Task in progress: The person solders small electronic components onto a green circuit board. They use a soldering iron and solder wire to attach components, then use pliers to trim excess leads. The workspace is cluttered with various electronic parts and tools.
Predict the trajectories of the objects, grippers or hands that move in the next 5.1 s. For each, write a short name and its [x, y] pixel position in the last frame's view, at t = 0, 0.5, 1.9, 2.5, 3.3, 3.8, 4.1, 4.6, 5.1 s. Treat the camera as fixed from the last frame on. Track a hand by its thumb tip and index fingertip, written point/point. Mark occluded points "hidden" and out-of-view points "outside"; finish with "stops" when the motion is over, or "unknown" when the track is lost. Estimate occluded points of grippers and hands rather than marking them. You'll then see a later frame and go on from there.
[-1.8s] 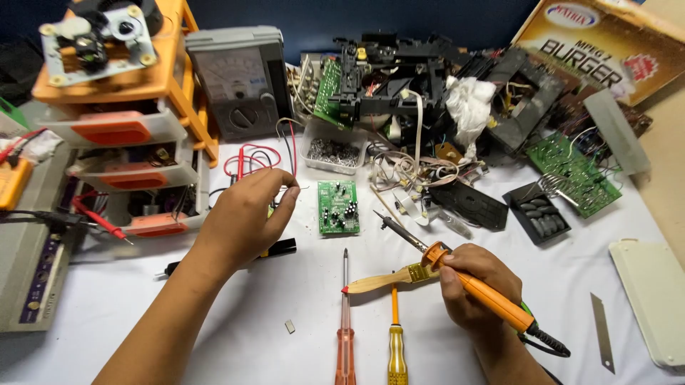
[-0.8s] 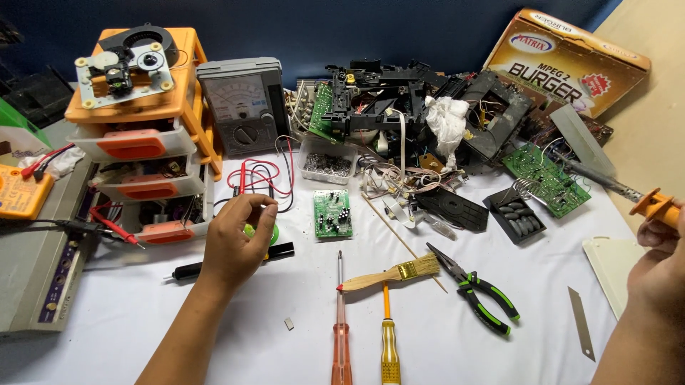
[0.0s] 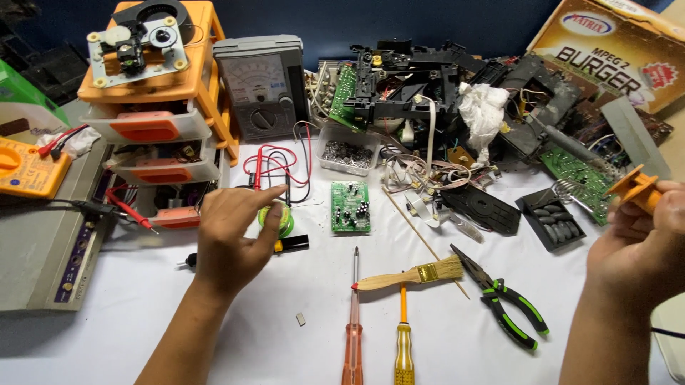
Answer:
orange soldering iron: [638, 190] [592, 211] [597, 213] [596, 210] [679, 210] outside [670, 205] [638, 206] [631, 211]
tiny black electronic component: hidden hidden hidden [351, 182] [335, 163] [290, 216] [320, 224] [339, 231] [344, 237]
left hand: [277, 206]/[284, 193] [313, 203]/[315, 171] [332, 241]/[354, 188] [330, 175]/[330, 184] [327, 170]/[325, 170] [282, 224]/[283, 218] [315, 231]/[313, 227] [333, 233]/[330, 236] [336, 241]/[336, 241]
right hand: [667, 202]/[648, 189] [613, 223]/[608, 218] [614, 231]/[612, 226] [616, 232]/[613, 227] outside/[672, 231] outside outside/[680, 198] [652, 195]/[650, 200] [637, 237]/[636, 247]

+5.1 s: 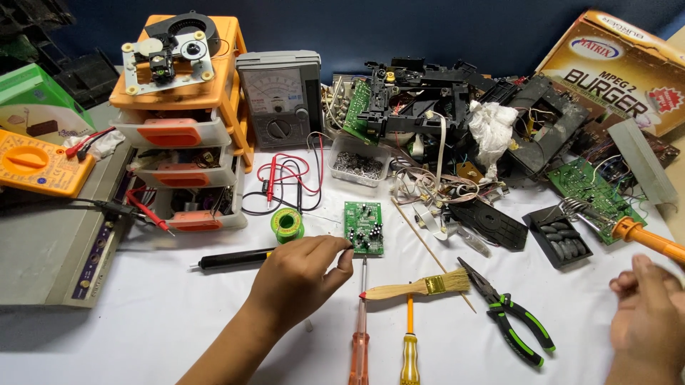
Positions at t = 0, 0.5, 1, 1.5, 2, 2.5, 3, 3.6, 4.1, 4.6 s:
green and black pliers: [500, 306] [500, 306] [500, 306] [500, 306] [500, 306] [500, 306] [518, 299] [417, 237] [402, 251] [402, 254]
tiny black electronic component: [352, 247] [368, 266] [370, 271] [375, 276] [376, 284] [352, 257] [345, 243] [334, 236] [348, 251] [349, 259]
left hand: [344, 251]/[344, 250] [365, 269]/[369, 276] [359, 274]/[366, 271] [354, 274]/[358, 284] [370, 288]/[369, 288] [349, 262]/[347, 260] [342, 251]/[344, 244] [329, 244]/[331, 236] [337, 257]/[340, 248] [343, 266]/[345, 257]
right hand: [642, 259]/[641, 269] [411, 276]/[407, 268] [381, 272]/[381, 268] [383, 274]/[384, 275] [383, 276]/[387, 285] [501, 303]/[507, 274] [520, 316]/[524, 280] [431, 238]/[419, 214] [417, 258]/[407, 241] [416, 259]/[407, 246]

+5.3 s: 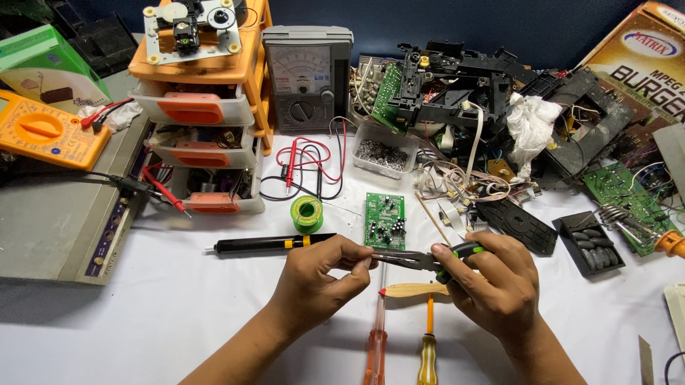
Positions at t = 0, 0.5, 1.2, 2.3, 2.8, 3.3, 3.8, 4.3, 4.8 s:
green and black pliers: [441, 260] [443, 264] [447, 264] [452, 270] [456, 275] [462, 280] [460, 262] [464, 259] [577, 310]
tiny black electronic component: [372, 256] [372, 256] [375, 258] [380, 270] [385, 275] [391, 281] [384, 255] [380, 252] [355, 232]
left hand: [365, 264]/[368, 255] [367, 262]/[370, 261] [371, 265]/[373, 263] [376, 275]/[376, 270] [381, 279]/[382, 274] [387, 284]/[388, 278] [378, 267]/[378, 255] [375, 262]/[376, 251] [352, 239]/[353, 229]
right hand: [445, 263]/[436, 250] [448, 264]/[438, 253] [450, 263]/[442, 253] [454, 271]/[448, 258] [461, 271]/[453, 261] [468, 263]/[461, 267] [462, 260]/[456, 250] [460, 256]/[465, 244] [558, 321]/[571, 279]

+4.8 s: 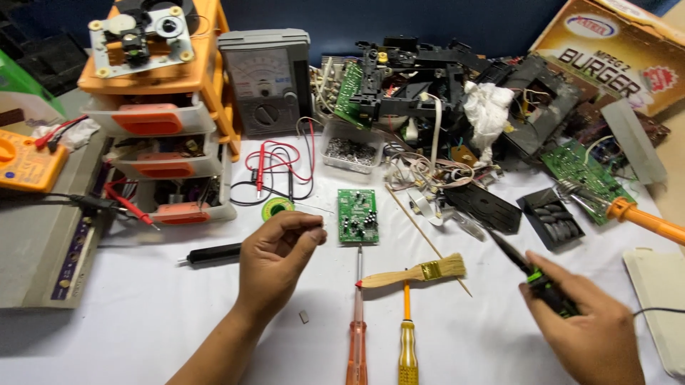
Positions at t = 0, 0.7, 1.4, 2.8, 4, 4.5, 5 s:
green and black pliers: [538, 280] [514, 297] stops
tiny black electronic component: [323, 227] [339, 227] [347, 233] [358, 249] [359, 242] [362, 248] [361, 258]
left hand: [321, 234]/[321, 224] [334, 237]/[339, 225] [344, 246]/[345, 226] [354, 250]/[355, 251] [354, 248]/[357, 239] [354, 253]/[361, 246] [357, 256]/[364, 250]
right hand: [525, 293]/[532, 252] [513, 322]/[523, 285] [375, 250]/[378, 237] [361, 257]/[365, 254] [384, 234]/[380, 234] [368, 256]/[363, 248] [364, 259]/[361, 258]

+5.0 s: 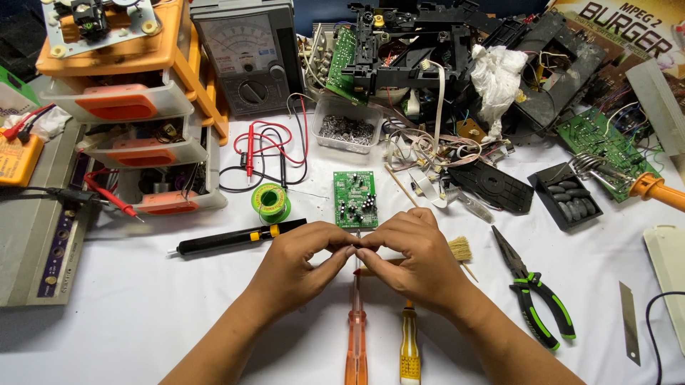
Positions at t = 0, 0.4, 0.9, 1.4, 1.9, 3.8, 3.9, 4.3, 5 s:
orange soldering iron: [653, 189] [653, 189] [653, 189] [653, 189] [653, 189] hidden hidden [528, 244] [475, 253]
tiny black electronic component: [356, 248] [350, 231] hidden hidden hidden hidden hidden hidden hidden
left hand: [351, 246]/[359, 240] [338, 231]/[349, 226] [364, 208]/[371, 202] [366, 203]/[371, 203] [365, 199]/[370, 202] [366, 200]/[366, 202] [358, 197]/[362, 204] [360, 199]/[367, 204] [361, 199]/[368, 202]
right hand: [359, 249]/[356, 248] [400, 211]/[395, 206] [379, 222]/[381, 218] [381, 217]/[382, 212] [564, 225]/[557, 232] unknown

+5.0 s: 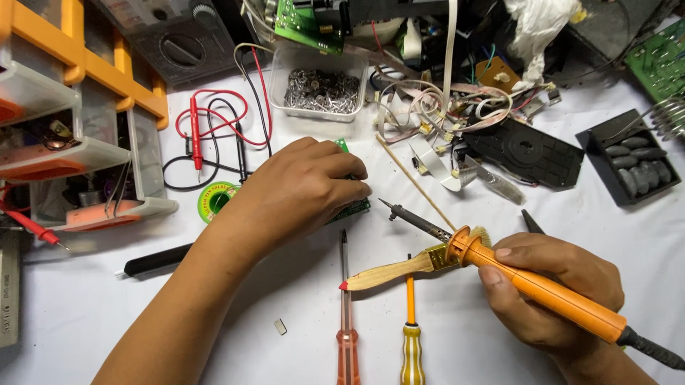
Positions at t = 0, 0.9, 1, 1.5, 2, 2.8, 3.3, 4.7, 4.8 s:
orange soldering iron: [503, 269] [491, 278] [489, 279] [480, 275] [474, 274] [474, 274] [478, 278] [470, 275] [471, 275]
left hand: [347, 188]/[356, 192] [333, 185]/[344, 193] [333, 187]/[344, 194] [335, 185]/[343, 194] [341, 185]/[345, 194] stops
right hand: [489, 263]/[506, 256] [475, 271]/[491, 261] [473, 272]/[488, 262] [464, 271]/[482, 261] [460, 272]/[477, 262] [458, 272]/[477, 262] [462, 275]/[482, 265] [454, 271]/[478, 264] [453, 271]/[478, 263]

